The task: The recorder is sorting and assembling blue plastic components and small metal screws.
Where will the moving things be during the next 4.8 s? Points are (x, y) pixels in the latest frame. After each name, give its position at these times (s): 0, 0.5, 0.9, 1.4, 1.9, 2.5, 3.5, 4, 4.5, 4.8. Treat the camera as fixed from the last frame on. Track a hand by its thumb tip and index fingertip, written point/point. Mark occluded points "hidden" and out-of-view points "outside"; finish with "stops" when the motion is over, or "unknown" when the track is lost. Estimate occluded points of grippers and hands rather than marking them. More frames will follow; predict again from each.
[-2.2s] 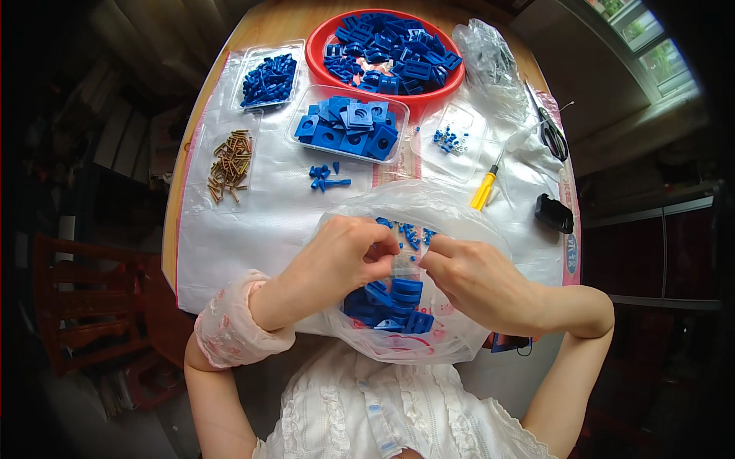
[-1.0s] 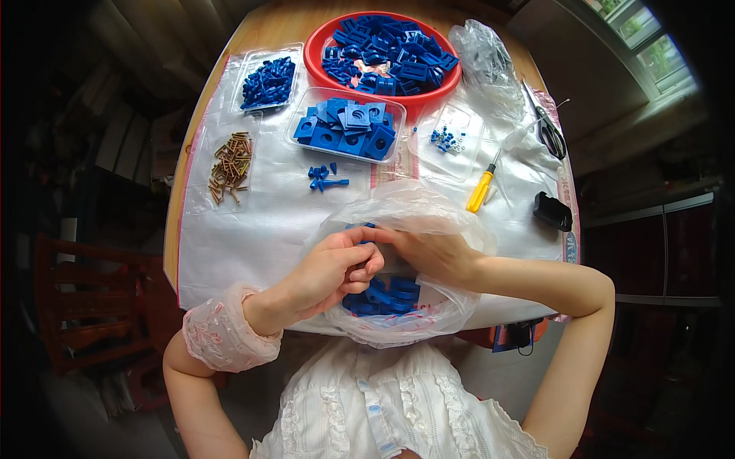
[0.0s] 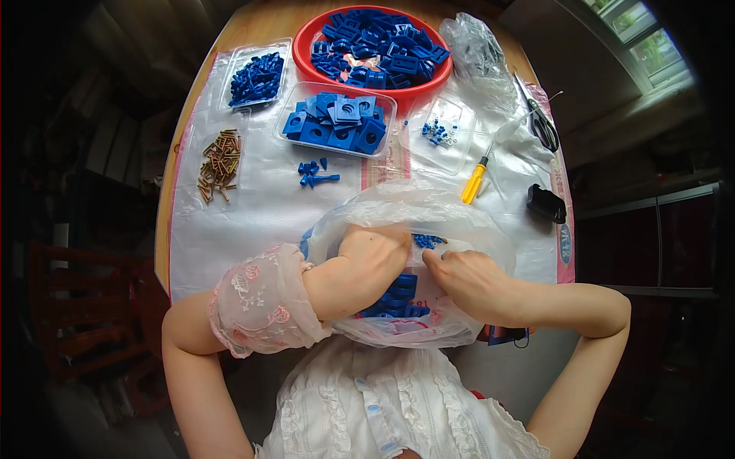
translucent white plastic bag: (408, 266) (408, 262) (413, 257) (416, 259) (412, 255) (407, 251) stops
bunch of small blue plastic caps: (427, 241) (427, 241) (424, 231) (430, 233) (428, 223) stops
brass screw: hidden hidden hidden hidden hidden hidden hidden (407, 220) (404, 238) (382, 267)
left hand: (381, 259)/(391, 246) (404, 249)/(413, 234) (401, 236)/(415, 216) (404, 240)/(429, 215) (370, 235)/(415, 203) (372, 259)/(402, 237) (387, 239)/(401, 227) (390, 229)/(397, 209) (391, 248)/(399, 235) (357, 276)/(362, 268)
right hand: (457, 285)/(445, 267) (449, 284)/(434, 257) (453, 237)/(442, 228) (448, 251)/(450, 235) (441, 221)/(436, 212) (433, 223)/(428, 209) (426, 217)/(421, 209) (420, 223)/(415, 206) (412, 244)/(410, 233) (394, 275)/(400, 265)

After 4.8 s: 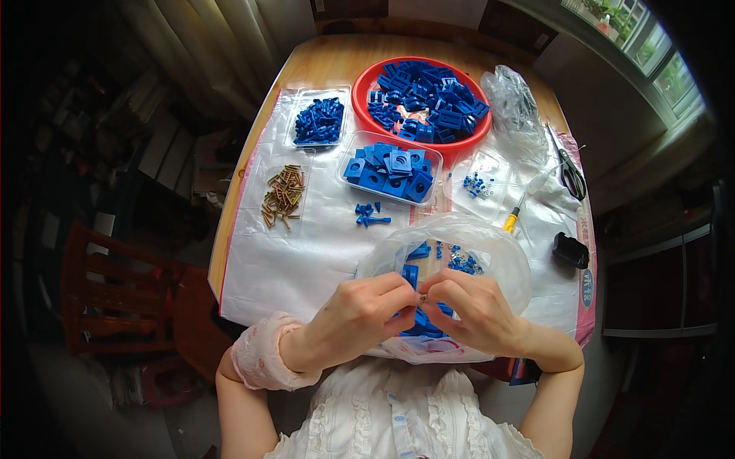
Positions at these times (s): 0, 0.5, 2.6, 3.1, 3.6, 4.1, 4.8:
left hand: (400, 304)/(405, 297) (267, 197)/(266, 196) (430, 288)/(432, 275) (447, 285)/(449, 265) (453, 285)/(456, 263) (454, 287)/(466, 263) (452, 283)/(464, 257)
right hand: (430, 306)/(436, 298) (468, 324)/(465, 317) (466, 324)/(464, 316) (474, 285)/(476, 277) (476, 301)/(485, 278) (476, 290)/(491, 259) (480, 286)/(482, 258)

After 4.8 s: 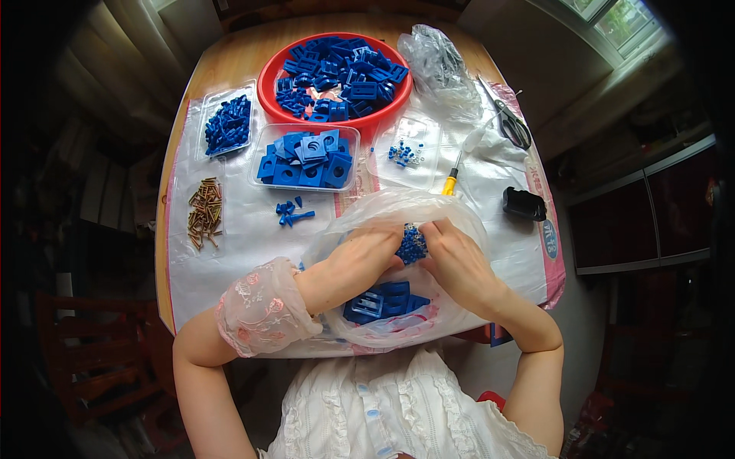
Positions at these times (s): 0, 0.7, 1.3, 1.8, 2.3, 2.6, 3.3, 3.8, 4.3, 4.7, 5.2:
bunch of small blue plastic caps: (411, 244) (414, 248) (411, 242) (413, 243) (408, 240) (407, 236) (404, 233) (402, 239) (408, 245) (454, 160) (419, 157)
left hand: (398, 264)/(406, 235) (401, 268)/(401, 244) (399, 257)/(401, 235) (395, 262)/(404, 238) (395, 254)/(393, 235) (400, 245)/(398, 225) (401, 246)/(401, 226) (405, 254)/(411, 235) (411, 257)/(414, 236) (445, 177)/(451, 162) (408, 169)/(411, 164)
right hand: (430, 261)/(426, 232) (432, 265)/(429, 236) (412, 259)/(411, 227) (420, 270)/(415, 227) (408, 262)/(408, 236) (407, 248)/(407, 223) (411, 244)/(407, 225) (417, 251)/(411, 233) (430, 247)/(420, 232) (457, 173)/(456, 144) (420, 171)/(418, 153)

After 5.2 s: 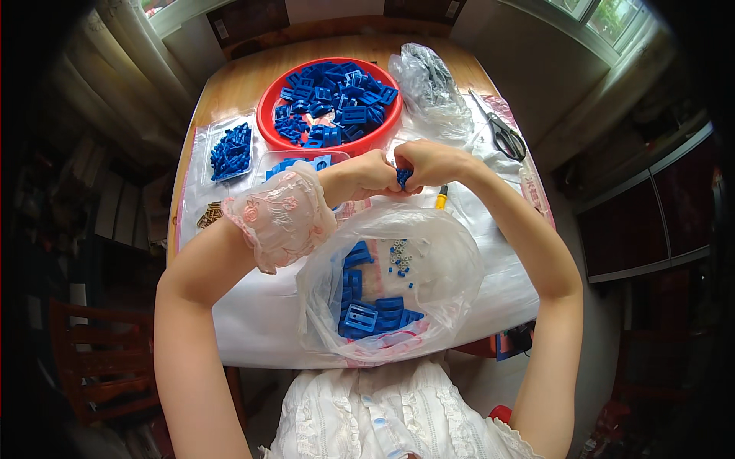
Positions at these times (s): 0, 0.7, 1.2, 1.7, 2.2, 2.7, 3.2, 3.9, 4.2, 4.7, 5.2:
translucent white plastic bag: (392, 282) (392, 282) (392, 282) (392, 282) (392, 282) (392, 282) (392, 282) (395, 285) (395, 285) (399, 287) (407, 283)
left hand: (398, 188)/(402, 183) (399, 173)/(400, 170) (396, 165)/(398, 165) (387, 161)/(390, 159) (387, 163)/(391, 151) (388, 151)/(398, 139) (357, 275)/(368, 270) (362, 269)/(368, 262) (383, 269)/(386, 260) (393, 279)/(382, 257) (390, 278)/(388, 252)
right hand: (410, 190)/(407, 172) (405, 180)/(402, 170) (410, 165)/(398, 158) (407, 158)/(395, 155) (402, 154)/(389, 147) (404, 153)/(390, 143) (426, 173)/(415, 165) (418, 283)/(417, 275) (415, 279)/(413, 272) (425, 268)/(424, 253) (448, 249)/(444, 239)

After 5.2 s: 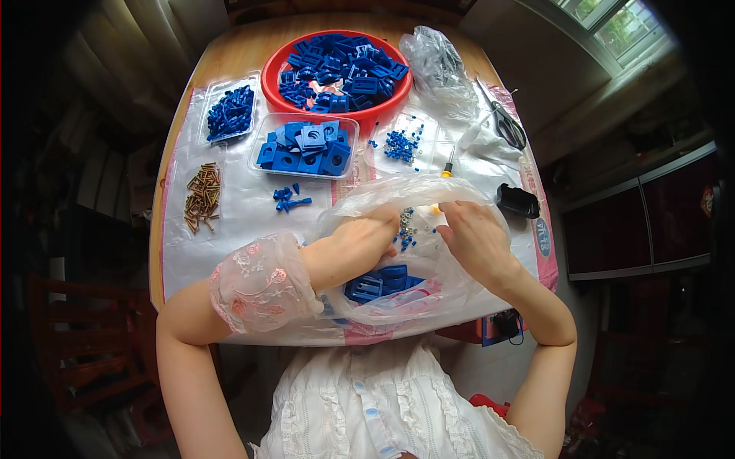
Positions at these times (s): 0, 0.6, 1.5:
right hand: (451, 225)/(447, 215) (441, 238)/(435, 231) (439, 243)/(435, 236)

